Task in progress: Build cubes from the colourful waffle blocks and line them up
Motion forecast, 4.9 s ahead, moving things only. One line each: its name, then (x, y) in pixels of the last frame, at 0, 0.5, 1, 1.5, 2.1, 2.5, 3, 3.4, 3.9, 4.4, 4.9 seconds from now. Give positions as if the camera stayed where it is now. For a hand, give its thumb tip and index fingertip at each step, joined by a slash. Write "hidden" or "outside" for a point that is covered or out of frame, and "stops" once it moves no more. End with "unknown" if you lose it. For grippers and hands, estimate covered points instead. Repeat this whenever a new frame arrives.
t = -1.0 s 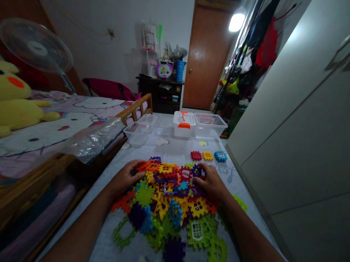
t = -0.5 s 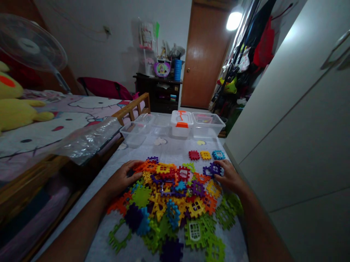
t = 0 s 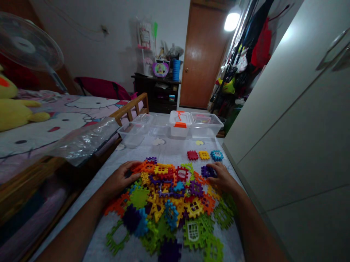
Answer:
purple square waffle block with window: (208, 172) (208, 171) (199, 157) (180, 155) stops
red waffle block with arched window: (182, 174) (182, 174) (182, 174) (182, 174) (182, 174) (182, 174) (182, 174) (182, 174) (197, 167) (195, 174) (193, 174)
left hand: (142, 173)/(142, 164) (141, 174)/(142, 164) (141, 174)/(142, 164) (141, 174)/(142, 165) (141, 174)/(143, 165) (141, 173)/(142, 165) (136, 169)/(137, 165) (136, 169)/(137, 166) (134, 167)/(135, 168) (132, 166)/(131, 159) (133, 166)/(133, 162)
right hand: (208, 178)/(206, 166) (208, 178)/(206, 164) (199, 164)/(198, 153) (181, 161)/(180, 152) (185, 158)/(183, 147) (206, 168)/(204, 161) (190, 177)/(185, 169) (187, 177)/(185, 173) (202, 170)/(200, 171) (200, 172)/(199, 168) (193, 177)/(194, 169)

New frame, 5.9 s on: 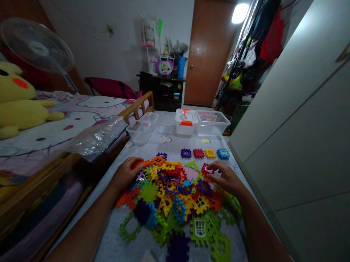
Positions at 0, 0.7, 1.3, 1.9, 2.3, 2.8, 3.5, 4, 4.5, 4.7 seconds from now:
yellow square waffle block with window: (168, 166) (168, 166) (168, 166) (167, 166) (174, 162) (177, 165) (172, 171) (177, 169) stops
right hand: (208, 173)/(207, 171) (209, 173)/(208, 164) (202, 171)/(201, 166) (171, 164)/(170, 166) (177, 170)/(172, 155) (180, 172)/(174, 157) (176, 179)/(168, 164) (178, 177)/(175, 164) (180, 179)/(173, 163) (179, 180)/(171, 168)

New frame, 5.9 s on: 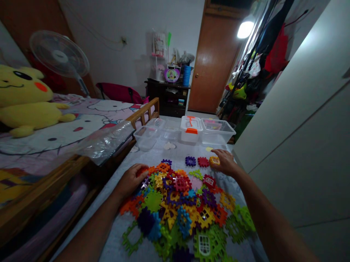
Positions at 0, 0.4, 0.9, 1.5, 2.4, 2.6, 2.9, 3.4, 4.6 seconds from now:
red square waffle block with window: (182, 183) (183, 182) (196, 177) (173, 173) (203, 159) stops
left hand: (150, 172)/(149, 170) (149, 171)/(149, 169) (149, 171)/(149, 169) (149, 171)/(149, 169) (150, 172)/(149, 169) (150, 172)/(149, 169) (150, 172)/(149, 169) (150, 172)/(149, 168) (165, 164)/(166, 158)
right hand: (213, 165)/(210, 153) (184, 195)/(177, 179) (193, 185)/(191, 171) (169, 178)/(175, 176) (204, 165)/(201, 156) (204, 166)/(200, 157) (205, 166)/(200, 156) (206, 166)/(203, 152) (211, 188)/(205, 175)

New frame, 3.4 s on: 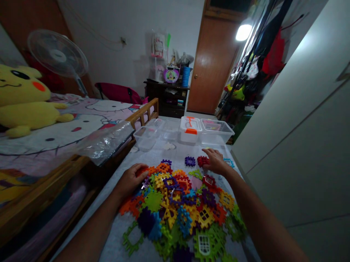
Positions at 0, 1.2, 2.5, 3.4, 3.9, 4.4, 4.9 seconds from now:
orange square waffle block with window: hidden hidden hidden (145, 177) (145, 168) (166, 159) (174, 157)
left hand: (150, 172)/(149, 169) (165, 164)/(166, 159) (168, 180)/(171, 177) (167, 198)/(169, 179) (147, 175)/(147, 161) (165, 166)/(168, 154) (172, 164)/(174, 153)
right hand: (206, 167)/(202, 152) (211, 188)/(204, 175) stops

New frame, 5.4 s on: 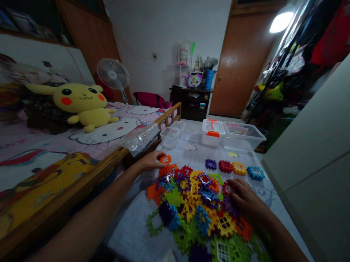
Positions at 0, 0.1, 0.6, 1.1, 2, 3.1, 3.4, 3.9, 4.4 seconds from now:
orange square waffle block with window: (165, 159) (164, 163) (164, 166) (157, 163) (171, 159) (177, 158) (173, 166) (180, 160) (199, 161)
left hand: (166, 166)/(168, 160) (164, 170)/(166, 164) (166, 174)/(166, 163) (160, 170)/(157, 160) (173, 165)/(171, 157) (178, 163)/(176, 156) (171, 173)/(173, 164) (178, 168)/(180, 159) (197, 167)/(198, 158)

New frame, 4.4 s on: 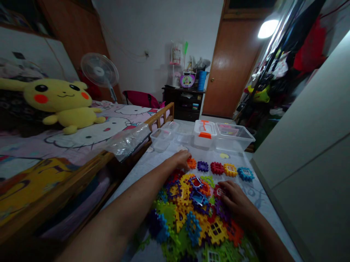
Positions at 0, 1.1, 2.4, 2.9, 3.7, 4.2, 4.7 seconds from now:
left hand: (188, 170)/(190, 160) (188, 170)/(191, 164) (164, 186)/(173, 176) (164, 183)/(169, 169) (176, 204)/(177, 199) (177, 207)/(180, 204) (181, 196)/(184, 195)

